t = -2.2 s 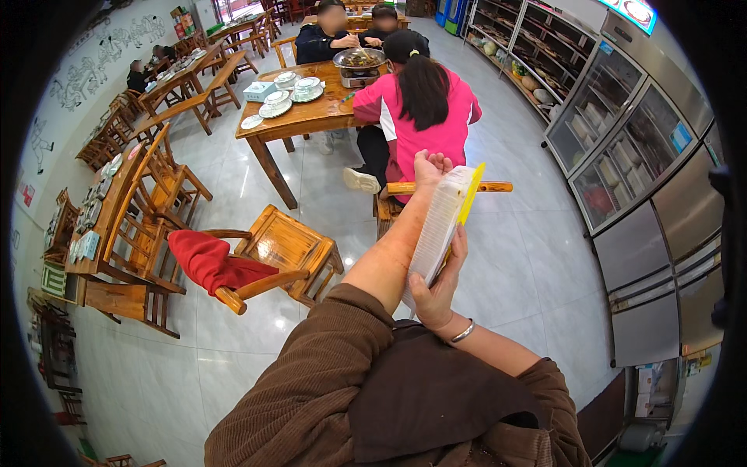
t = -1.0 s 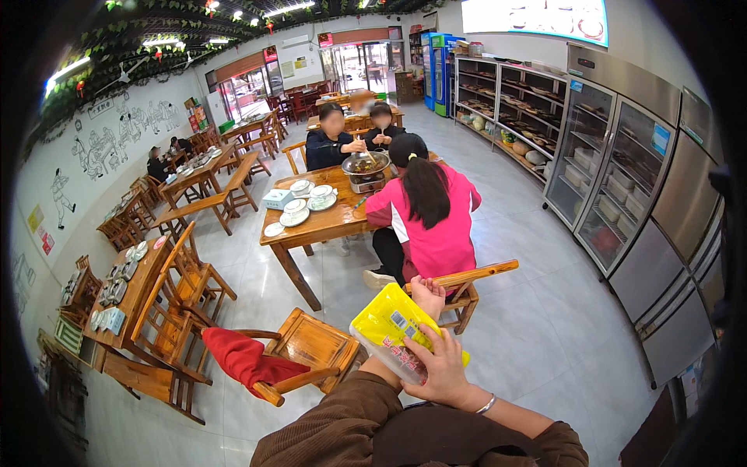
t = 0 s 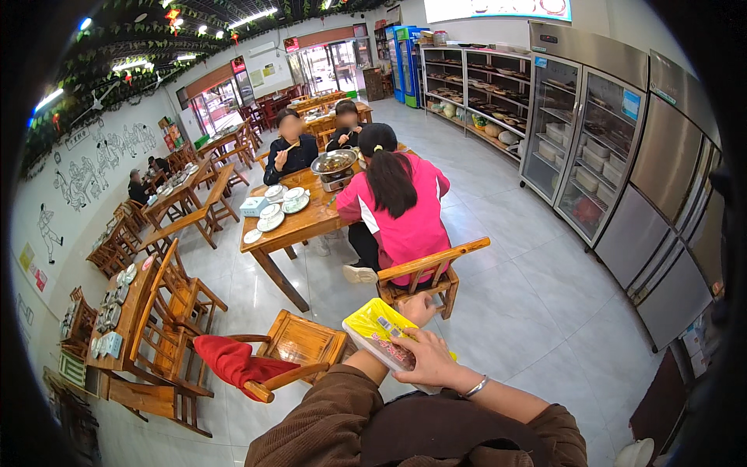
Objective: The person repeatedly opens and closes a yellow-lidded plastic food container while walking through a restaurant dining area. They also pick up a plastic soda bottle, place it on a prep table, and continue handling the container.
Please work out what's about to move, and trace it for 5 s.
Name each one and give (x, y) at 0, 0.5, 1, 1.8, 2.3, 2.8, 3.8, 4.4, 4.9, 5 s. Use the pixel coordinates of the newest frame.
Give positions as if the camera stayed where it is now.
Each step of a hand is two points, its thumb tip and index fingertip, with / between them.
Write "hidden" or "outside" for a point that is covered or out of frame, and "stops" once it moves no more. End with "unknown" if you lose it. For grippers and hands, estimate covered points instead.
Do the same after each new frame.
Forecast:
yellow-lidded plastic food container: (391, 334) (392, 312) (516, 317) (574, 299) (572, 263) (620, 247) (636, 229) (638, 213) (655, 222) (659, 226)
left hand: (432, 305)/(426, 298) (419, 270)/(421, 272) (502, 276)/(508, 279) (566, 281)/(572, 284) (558, 254)/(564, 256) (583, 177)/(586, 178) (628, 167)/(624, 162) (637, 174)/(634, 166) (656, 190)/(655, 184) (661, 198)/(660, 192)
right hand: (397, 377)/(393, 340) (397, 364)/(401, 322) (513, 339)/(516, 311) (564, 322)/(580, 297) (569, 284)/(577, 264) (634, 253)/(618, 249) (647, 229)/(631, 225) (637, 212)/(636, 213) (654, 220)/(653, 223) (658, 226)/(657, 229)

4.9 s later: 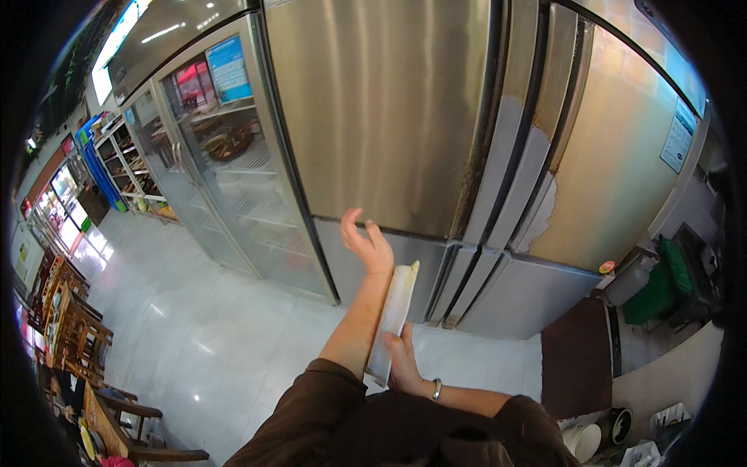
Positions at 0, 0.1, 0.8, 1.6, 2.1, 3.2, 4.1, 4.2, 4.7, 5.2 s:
yellow-lidded plastic food container: (393, 321) (413, 314) (340, 362) outside outside outside outside outside outside outside
left hand: (369, 223)/(359, 212) (394, 223)/(386, 212) (282, 312)/(271, 307) outside outside outside unknown
right hand: (386, 335)/(391, 317) (406, 330)/(411, 316) (342, 370)/(335, 362) outside outside outside outside outside outside outside

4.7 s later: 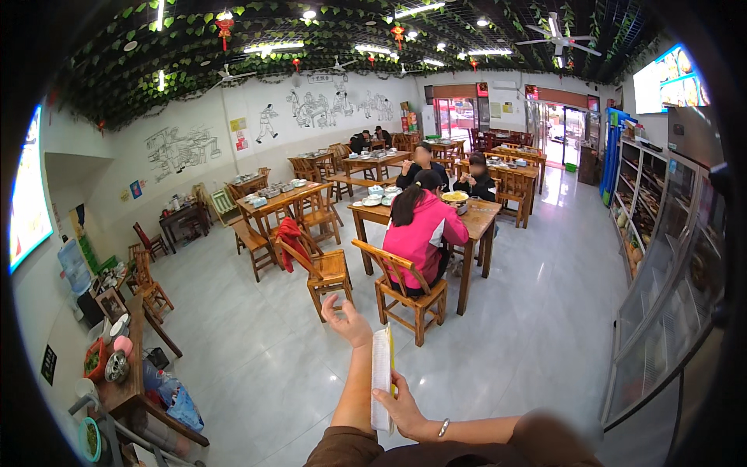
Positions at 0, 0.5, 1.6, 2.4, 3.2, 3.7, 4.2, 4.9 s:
yellow-lidded plastic food container: (383, 377) (414, 366) (455, 357) (444, 346) (483, 350) (494, 357) (451, 370) (409, 372)
left hand: (342, 304)/(333, 297) (388, 287)/(381, 281) (446, 264)/(441, 257) (431, 308)/(444, 305) (435, 305)/(443, 306) (460, 307)/(472, 311) (487, 357)/(483, 346) (446, 332)/(435, 322)
right hand: (374, 391)/(386, 373) (403, 379)/(418, 362) (441, 371)/(459, 353) (449, 393)/(456, 350) (503, 365)/(477, 356) (511, 372)/(489, 360) (447, 414)/(456, 377) (414, 414)/(410, 381)

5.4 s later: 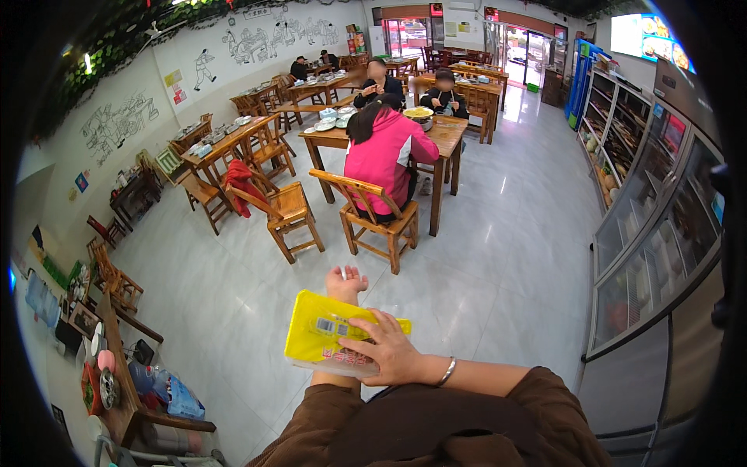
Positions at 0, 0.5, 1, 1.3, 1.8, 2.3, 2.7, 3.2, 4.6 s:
yellow-lidded plastic food container: (338, 335) (295, 324) (265, 289) (246, 283) (220, 245) (235, 203) (256, 184) (268, 169) (264, 169)
left hand: (358, 274)/(340, 264) (288, 276)/(288, 275) (261, 274)/(258, 275) (244, 276)/(244, 277) (229, 233)/(230, 234) (247, 194)/(249, 196) (279, 180)/(280, 182) (306, 161)/(309, 164) (314, 162)/(317, 163)
right hand: (360, 374)/(342, 341) (324, 356)/(298, 328) (289, 321)/(266, 288) (268, 310)/(246, 282) (231, 270)/(218, 245) (244, 224)/(235, 202) (259, 206)/(255, 183) (263, 191)/(264, 170) (258, 189)/(261, 168)

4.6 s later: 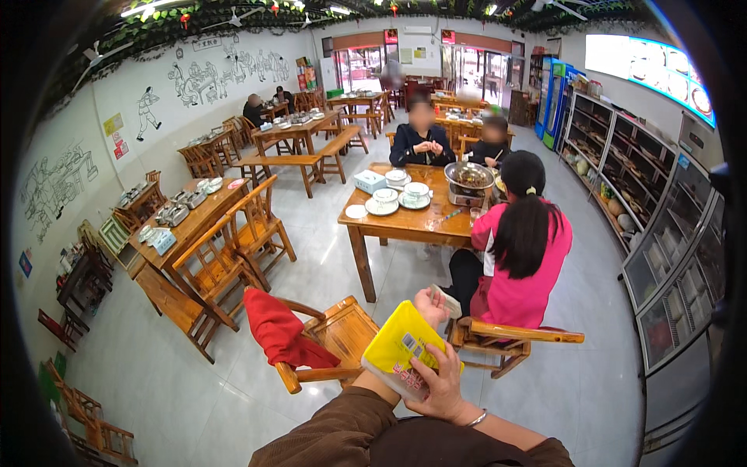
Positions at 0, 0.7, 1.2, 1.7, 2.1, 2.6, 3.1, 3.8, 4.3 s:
yellow-lidded plastic food container: (407, 351) (399, 350) (397, 352) (406, 349) (414, 350) (449, 347) (421, 362) (414, 350) (440, 334)
left hand: (427, 284)/(428, 284) (422, 282)/(423, 283) (420, 289)/(421, 290) (432, 287)/(435, 289) (441, 284)/(444, 284) (455, 285)/(456, 287) (453, 294)/(456, 295) (446, 298)/(452, 304) (462, 296)/(461, 293)
right hand: (407, 393)/(413, 358) (403, 395)/(404, 362) (400, 399)/(402, 364) (404, 395)/(410, 361) (415, 394)/(420, 360) (442, 400)/(457, 363) (427, 409)/(423, 371) (417, 399)/(417, 361) (439, 381)/(446, 343)

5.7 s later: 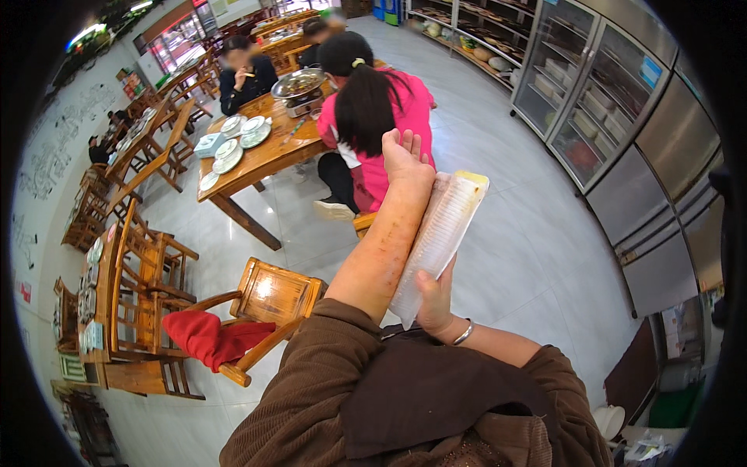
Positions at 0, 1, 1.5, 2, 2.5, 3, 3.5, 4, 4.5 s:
yellow-lidded plastic food container: (440, 245) (569, 242) (609, 257) (613, 194) (639, 205) (629, 176) (610, 156) (596, 140) (605, 138)
left hand: (392, 127)/(397, 130) (543, 197)/(545, 204) (579, 207)/(581, 212) (592, 200)/(600, 201) (625, 199)/(627, 204) (607, 188)/(605, 185) (585, 163)/(583, 163) (567, 140)/(566, 140) (566, 137)/(566, 139)
right hand: (421, 270)/(433, 231) (553, 257)/(577, 239) (611, 263)/(607, 256) (600, 217)/(615, 200) (639, 212)/(637, 206) (628, 199)/(632, 180) (615, 181)/(614, 160) (607, 167)/(599, 141) (612, 159)/(607, 135)

